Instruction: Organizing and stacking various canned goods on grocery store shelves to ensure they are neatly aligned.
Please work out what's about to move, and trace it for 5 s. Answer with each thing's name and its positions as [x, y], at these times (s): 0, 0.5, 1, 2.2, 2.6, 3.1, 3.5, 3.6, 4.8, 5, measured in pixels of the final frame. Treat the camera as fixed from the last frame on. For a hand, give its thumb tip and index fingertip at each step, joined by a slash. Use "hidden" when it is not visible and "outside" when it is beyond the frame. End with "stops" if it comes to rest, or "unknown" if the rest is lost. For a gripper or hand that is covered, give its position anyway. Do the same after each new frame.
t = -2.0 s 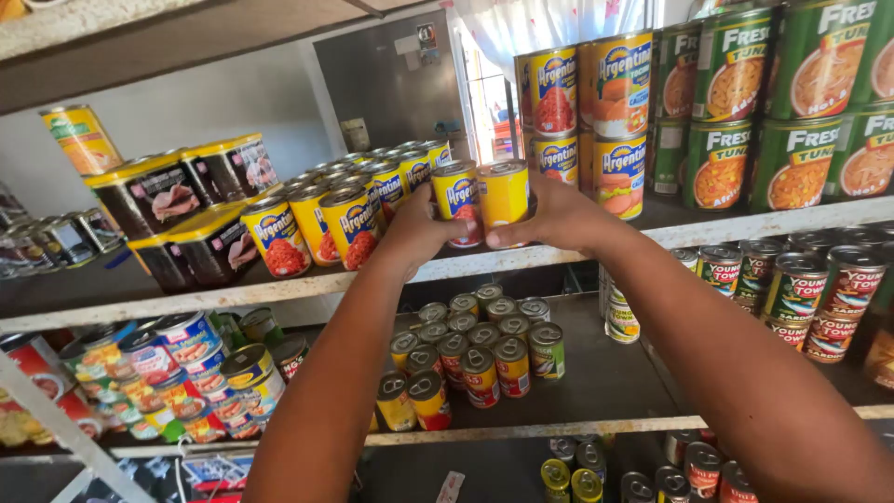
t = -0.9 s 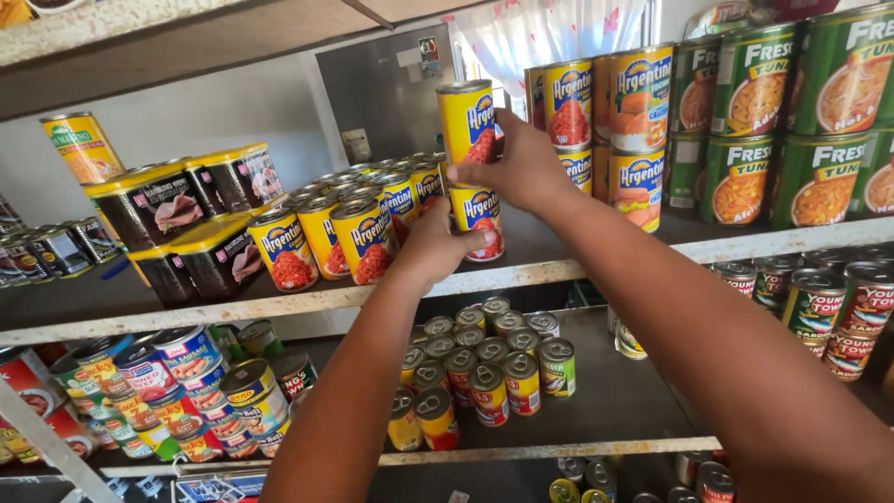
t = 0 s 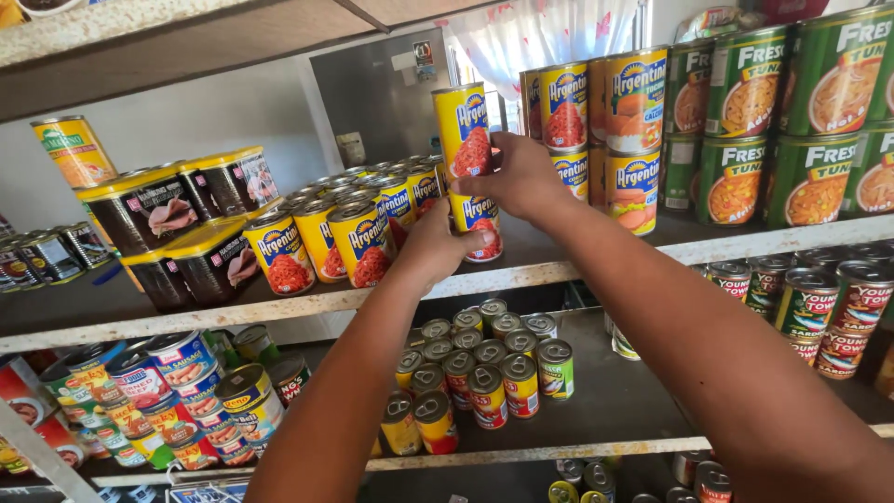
yellow Argentina corned beef can: [476, 224] [491, 211] [498, 186] [510, 172] [507, 174] [520, 171] stops
yellow Argentina corned beef can: [462, 134] [483, 126] [489, 114] [504, 108] [503, 111] [513, 105] [512, 104] [513, 104] [514, 113] [514, 113]
yellow Argentina corned beef can: hidden [442, 175] [442, 175] [442, 175] [442, 175] [442, 175] [442, 175] [442, 175] [456, 199] [459, 202]
left hand: [490, 236]/[471, 201] [501, 226]/[475, 196] [476, 198]/[473, 179] [512, 191]/[483, 159] [507, 192]/[468, 148] [523, 139]/[514, 128] [526, 134]/[497, 145] [528, 136]/[505, 151] [482, 146]/[478, 147] [457, 160]/[453, 155]
right hand: [459, 189]/[477, 158] [476, 182]/[512, 133] [522, 230]/[526, 222] [509, 236]/[498, 229] [506, 235]/[498, 227] [511, 238]/[500, 229] [509, 237]/[507, 227] [510, 237]/[509, 229] [516, 234]/[518, 226] [510, 223]/[517, 224]

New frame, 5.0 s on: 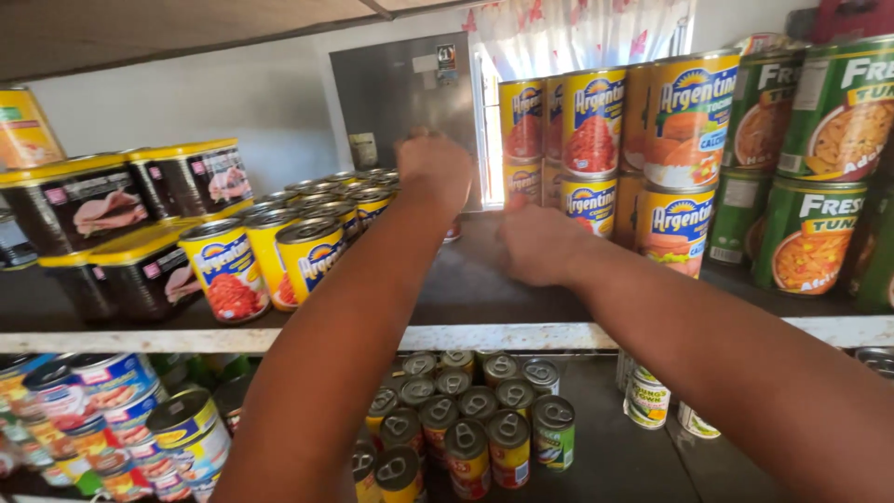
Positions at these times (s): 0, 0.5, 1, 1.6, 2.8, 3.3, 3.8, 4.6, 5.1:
yellow Argentina corned beef can: [450, 221] [455, 221] [497, 237] [504, 229] [513, 145] [509, 139] [509, 141] [509, 138] [523, 129]
yellow Argentina corned beef can: hidden hidden [422, 243] [432, 239] [512, 251] [511, 254] [509, 256] [510, 248] [516, 218]
left hand: [452, 172]/[448, 166] [457, 163]/[458, 160] [476, 188]/[478, 165] [446, 182]/[447, 181] [530, 235]/[495, 191] [525, 238]/[493, 200] [517, 225]/[487, 193] [507, 215]/[487, 192] [509, 198]/[495, 179]
right hand: [504, 252]/[514, 253] [510, 236]/[509, 230] [478, 227]/[510, 167] [485, 228]/[497, 176] [510, 176]/[558, 81] [490, 201]/[518, 160] [488, 205]/[522, 156] [494, 195]/[549, 145] [519, 230]/[530, 225]

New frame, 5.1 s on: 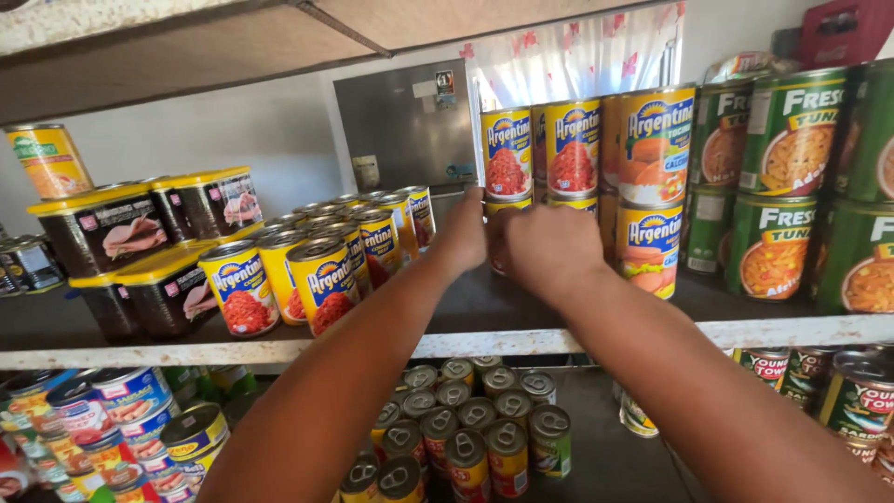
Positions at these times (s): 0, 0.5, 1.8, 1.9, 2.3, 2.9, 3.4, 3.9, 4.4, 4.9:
yellow Argentina corned beef can: [506, 232] [513, 219] [518, 214] [518, 214] [518, 214] hidden hidden hidden hidden hidden
yellow Argentina corned beef can: hidden hidden [421, 219] [427, 220] [470, 256] [488, 254] [490, 267] [503, 264] [544, 172] [517, 173]
yellow Argentina corned beef can: hidden hidden hidden hidden hidden [394, 266] [414, 266] [452, 274] [501, 271] [520, 272]
left hand: [503, 214]/[489, 197] [517, 204]/[495, 191] [421, 216]/[407, 202] [421, 209]/[415, 194] [467, 208]/[464, 199] [380, 229]/[378, 221] [395, 219]/[412, 206] [467, 233]/[459, 212] [506, 266]/[482, 216] [526, 263]/[500, 210]
right hand: [509, 243]/[520, 238] [515, 268]/[513, 257] [503, 276]/[503, 262] [502, 276]/[504, 261] [485, 249]/[500, 209] [479, 267]/[494, 198] [477, 272]/[496, 202] [498, 288]/[504, 210] [530, 195]/[555, 155] [507, 197]/[521, 163]

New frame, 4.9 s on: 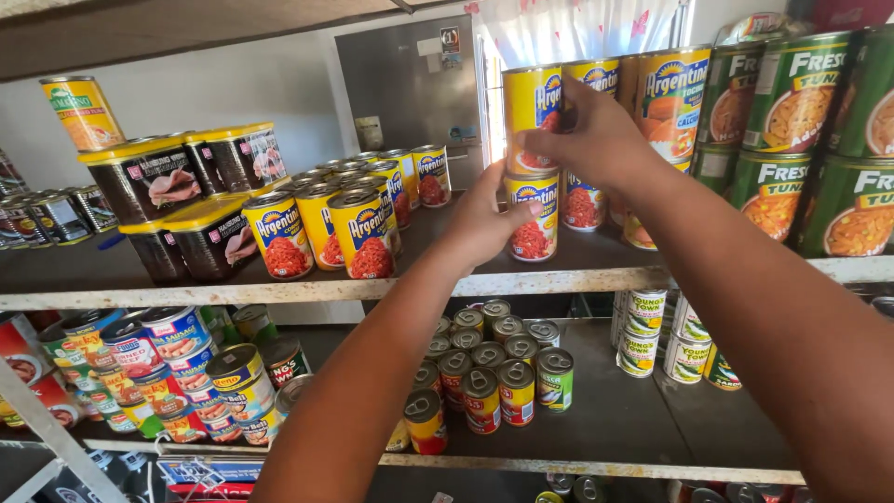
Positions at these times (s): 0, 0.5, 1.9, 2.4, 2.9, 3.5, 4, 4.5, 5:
yellow Argentina corned beef can: [534, 119] [530, 122] [541, 114] [553, 105] stops
yellow Argentina corned beef can: [532, 217] [528, 214] [539, 191] [558, 180] stops
yellow Argentina corned beef can: [432, 176] [432, 176] [432, 176] [432, 176] [450, 163] [472, 148] [510, 216] stops
yellow Argentina corned beef can: [363, 235] [363, 235] [363, 235] [363, 235] [363, 235] [363, 235] [363, 235] [374, 233] [432, 231]
left hand: [539, 207]/[514, 158] [538, 203]/[508, 150] [544, 183]/[538, 137] [473, 170]/[470, 159] [449, 157]/[440, 149] [462, 156]/[461, 154] [498, 181]/[501, 168] [394, 208]/[335, 164] [451, 230]/[415, 185]
right hand: [524, 141]/[538, 109] [528, 180]/[575, 114] [539, 205]/[546, 177] [528, 217]/[531, 205] [529, 243]/[521, 232] [524, 236]/[518, 215] [508, 240]/[509, 162] [520, 247]/[505, 199] [498, 254]/[522, 226]

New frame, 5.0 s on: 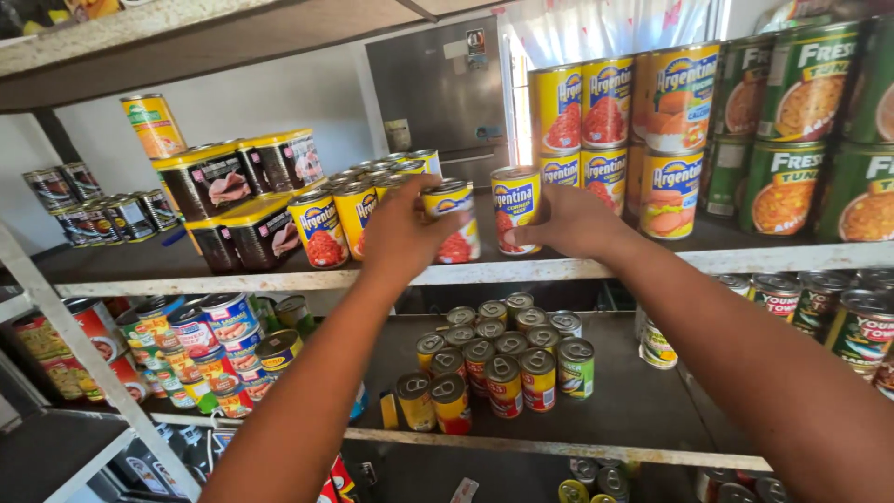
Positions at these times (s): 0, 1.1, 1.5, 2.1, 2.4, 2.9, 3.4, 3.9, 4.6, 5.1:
yellow Argentina corned beef can: [517, 211] [520, 123] [521, 121] [539, 119] [567, 113] [616, 106] stops
yellow Argentina corned beef can: [451, 221] [524, 214] [526, 213] [540, 211] [565, 207] [611, 196] stops
yellow Argentina corned beef can: hidden [400, 211] [400, 211] [400, 211] [400, 211] [400, 211] [400, 211] [400, 211] [420, 211] [470, 210]
left hand: [467, 219]/[436, 181] [531, 227]/[501, 187] [534, 223]/[500, 183] [546, 222]/[516, 184] [570, 214]/[543, 178] [618, 202]/[587, 170] [612, 196]/[589, 162] [588, 217]/[570, 202] [412, 174]/[413, 171] [414, 162]/[403, 156]
right hand: [510, 241]/[533, 216] [514, 175]/[534, 120] [522, 168]/[521, 126] [542, 176]/[580, 112] [591, 171]/[615, 101] [614, 177]/[657, 97] [610, 181]/[634, 110] [611, 182]/[646, 107] [476, 231]/[474, 193] [467, 228]/[475, 176]

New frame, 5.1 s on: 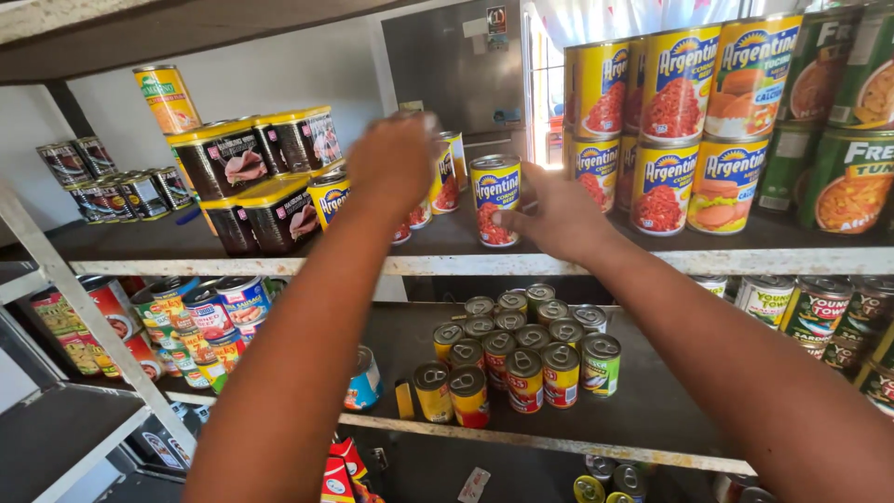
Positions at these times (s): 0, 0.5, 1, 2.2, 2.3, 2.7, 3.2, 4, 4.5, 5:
yellow Argentina corned beef can: [497, 200] [512, 195] [518, 197] [472, 115] [473, 113] [478, 112] [545, 106] [610, 97] [619, 97] [612, 94]
yellow Argentina corned beef can: hidden [410, 202] [474, 209] [484, 211] [483, 209] [488, 209] [545, 206] [607, 194] [611, 193] [602, 190]
left hand: [441, 146]/[430, 140] [401, 162]/[404, 152] [490, 201]/[467, 169] [491, 223]/[478, 182] [492, 224]/[478, 180] [496, 221]/[482, 179] [554, 213]/[539, 173] [615, 202]/[593, 162] [610, 199]/[588, 166] [477, 148]/[475, 144]
right hand: [497, 220]/[507, 164] [513, 211]/[520, 184] [505, 230]/[528, 171] [468, 147]/[506, 76] [465, 147]/[506, 76] [477, 169]/[516, 88] [534, 166]/[561, 135] [610, 178]/[612, 108] [600, 187]/[607, 112] [594, 182]/[593, 130]

